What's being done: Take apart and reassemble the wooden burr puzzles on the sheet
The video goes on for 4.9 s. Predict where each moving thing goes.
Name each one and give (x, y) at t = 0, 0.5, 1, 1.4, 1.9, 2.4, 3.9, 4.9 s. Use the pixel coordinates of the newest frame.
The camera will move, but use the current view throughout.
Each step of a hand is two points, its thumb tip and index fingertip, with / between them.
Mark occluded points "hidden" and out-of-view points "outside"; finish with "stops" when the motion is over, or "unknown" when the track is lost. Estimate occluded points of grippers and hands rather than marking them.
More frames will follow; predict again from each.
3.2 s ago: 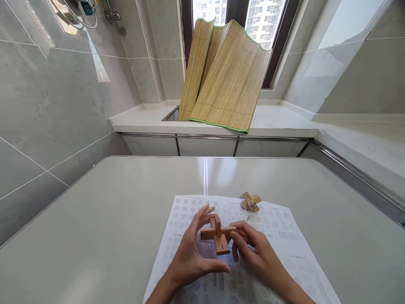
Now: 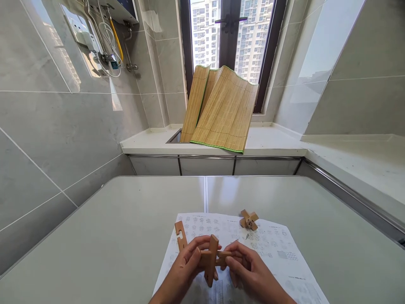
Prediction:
dark wooden slat with closed slot: (211, 260) (211, 260) (209, 260) (205, 258) (201, 259) (196, 253) (172, 238) (176, 245)
dark wooden slat with wide side notch: (218, 258) (218, 259) (217, 258) (219, 257) (218, 257) (216, 251) (219, 248) (219, 248)
left hand: (199, 247)/(214, 241) (197, 247)/(215, 242) (198, 247)/(214, 241) (199, 247)/(209, 240) (200, 248)/(207, 243) (196, 242)/(202, 235) (171, 234)/(172, 227) (190, 246)/(182, 222)
right hand: (227, 258)/(225, 260) (225, 256)/(224, 261) (226, 256)/(224, 261) (227, 253)/(225, 259) (228, 254)/(225, 260) (230, 249)/(228, 255) (228, 257)/(225, 250) (229, 255)/(225, 251)

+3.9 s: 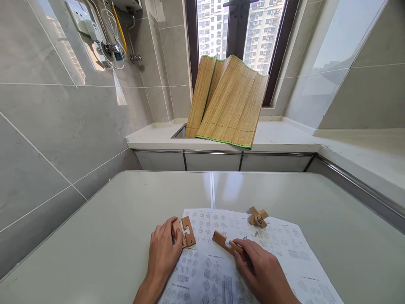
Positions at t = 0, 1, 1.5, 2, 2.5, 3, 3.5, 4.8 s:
dark wooden slat with narrow side notch: (189, 231) (190, 233) (195, 240) (207, 250) (206, 255) (199, 246) (192, 238) (191, 238)
dark wooden slat with closed slot: (178, 231) (182, 239) (186, 245) (197, 258) hidden hidden hidden hidden
dark wooden slat with wide side notch: (227, 243) (226, 244) (225, 244) (221, 251) (216, 254) (208, 243) (199, 234) (198, 233)
left hand: (177, 228)/(178, 221) (197, 240)/(188, 216) (201, 251)/(195, 221) (214, 270)/(210, 230) (218, 281)/(215, 236) (210, 261)/(204, 226) (203, 245)/(193, 219) (201, 244)/(192, 219)
right hand: (235, 252)/(232, 245) (236, 251)/(233, 246) (235, 256)/(230, 244) (230, 267)/(225, 251) (230, 271)/(221, 258) (232, 268)/(223, 260) (232, 266)/(224, 261) (251, 232)/(252, 220)

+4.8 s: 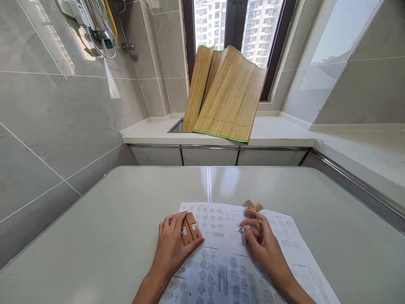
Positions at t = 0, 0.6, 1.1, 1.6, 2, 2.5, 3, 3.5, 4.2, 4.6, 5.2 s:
light wooden notched block 1: (253, 207) (254, 210) (252, 211) (253, 212) (247, 210) (245, 212) (245, 213) (230, 222) (214, 244) (217, 247) (219, 248)
light wooden notched block 2: (253, 207) (254, 210) (252, 211) (253, 212) (247, 210) (245, 212) (245, 213) (230, 222) (214, 244) (217, 247) (219, 248)
light wooden notched block 3: (253, 207) (254, 210) (252, 211) (253, 212) (247, 210) (245, 212) (245, 213) (230, 222) (214, 244) (217, 247) (219, 248)
left hand: (197, 237)/(188, 214) (198, 237)/(189, 214) (198, 237)/(189, 214) (198, 237)/(189, 214) (198, 237)/(188, 214) (198, 235)/(188, 213) (197, 235)/(189, 214) (204, 238)/(200, 221) (217, 250)/(219, 233) (222, 264)/(216, 229) (223, 268)/(218, 233)
right hand: (246, 225)/(247, 214) (250, 219)/(252, 205) (249, 220)/(251, 208) (249, 219)/(250, 209) (250, 217)/(245, 214) (249, 217)/(244, 215) (249, 218)/(244, 216) (241, 229)/(234, 233) (227, 258)/(222, 263) (223, 255)/(220, 252) (223, 255)/(223, 258)

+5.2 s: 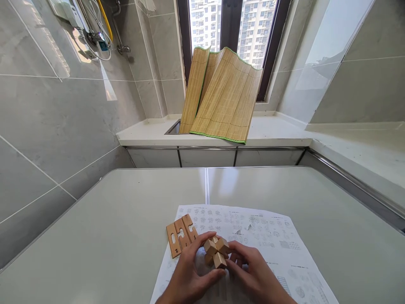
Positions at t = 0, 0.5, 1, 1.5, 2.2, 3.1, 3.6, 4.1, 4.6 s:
light wooden notched block 1: (217, 252) (218, 258) (218, 256) (219, 257) (217, 256) (217, 259) (223, 275) (214, 253) (214, 251)
light wooden notched block 2: (217, 252) (218, 258) (219, 255) (219, 256) (218, 255) (216, 257) (220, 260) (231, 239) (229, 248)
light wooden notched block 3: (217, 252) (218, 258) (219, 255) (219, 256) (218, 255) (216, 257) (219, 260) (229, 238) (229, 248)
left hand: (222, 272)/(216, 236) (222, 280)/(220, 240) (224, 278)/(221, 241) (225, 278)/(221, 241) (222, 278)/(219, 239) (221, 287)/(222, 245) (224, 289)/(229, 249) (216, 269)/(215, 236) (213, 261)/(217, 237)
right hand: (221, 259)/(222, 262) (221, 268)/(217, 282) (221, 262)/(224, 277) (222, 261)/(227, 273) (222, 261)/(219, 260) (228, 267)/(214, 254) (227, 260)/(218, 254) (235, 235)/(232, 232) (231, 239)/(229, 243)

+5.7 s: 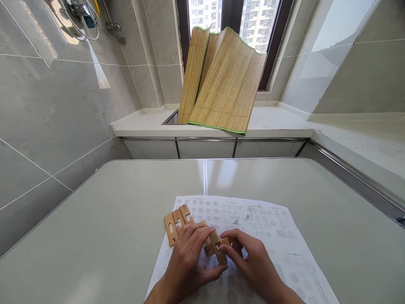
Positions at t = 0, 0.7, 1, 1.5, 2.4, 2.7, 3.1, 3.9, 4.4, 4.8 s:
dark wooden slat with narrow side notch: (179, 221) (179, 221) (179, 221) (179, 221) (179, 221) (183, 231) (179, 235) (178, 228) stops
dark wooden slat with wide side notch: (187, 215) (187, 215) (187, 215) (187, 215) (187, 215) (188, 226) (185, 228) (186, 221) stops
light wooden notched block 1: (204, 228) (204, 228) (204, 228) (204, 228) (204, 228) (206, 226) (196, 216) (196, 208) stops
light wooden notched block 2: (218, 248) (216, 248) (203, 245) (200, 228) (201, 223) (200, 224) (193, 218) (191, 212) stops
light wooden notched block 3: (218, 247) (216, 248) (216, 246) (222, 225) (220, 225) (216, 225) (206, 212) (200, 206) stops
left hand: (217, 258)/(216, 232) (219, 265)/(214, 233) (206, 254)/(207, 239) (203, 238)/(196, 216) (202, 236)/(191, 206) (199, 235)/(190, 208) (197, 234)/(189, 209) (177, 212)/(172, 202) (169, 203)/(167, 201) (175, 211)/(173, 206)
right hand: (221, 243)/(221, 243) (223, 246)/(223, 247) (224, 247)/(224, 247) (228, 231)/(230, 232) (222, 233)/(226, 232) (212, 234)/(215, 228) (206, 223)/(204, 218) (244, 228)/(240, 226) (252, 233)/(248, 236) (251, 232)/(248, 235)

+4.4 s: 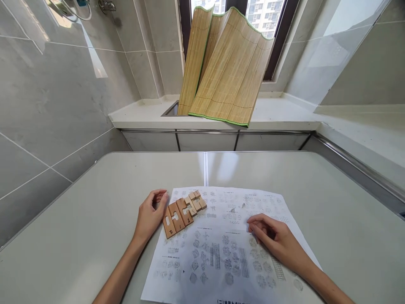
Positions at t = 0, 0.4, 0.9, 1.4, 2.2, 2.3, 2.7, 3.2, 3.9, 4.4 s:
dark wooden slat with narrow side notch: (177, 217) (177, 217) (178, 217) (185, 230) (256, 236) (250, 234) stops
dark wooden slat with closed slot: (168, 223) (168, 223) (175, 228) (180, 245) (242, 242) (237, 233) (236, 220) (238, 218) (247, 222) (257, 232)
dark wooden slat with wide side notch: (185, 212) (185, 212) (186, 211) (192, 219) (260, 211) (259, 212) (252, 222) (246, 233) (250, 236) (241, 236)
left hand: (168, 195)/(167, 194) (175, 204)/(172, 199) (188, 222)/(180, 200) (195, 235)/(187, 203) (250, 263)/(245, 207) (242, 261)/(237, 207) (236, 238)/(220, 203) (233, 241)/(226, 203) (238, 253)/(232, 207) (253, 272)/(239, 213)
right hand: (252, 225)/(248, 228) (251, 224)/(247, 227) (251, 225)/(248, 228) (250, 226)/(246, 228) (262, 212)/(262, 224) (261, 214)/(262, 226) (259, 226)/(261, 238) (258, 234)/(259, 248) (258, 235)/(256, 248) (255, 240)/(256, 251)

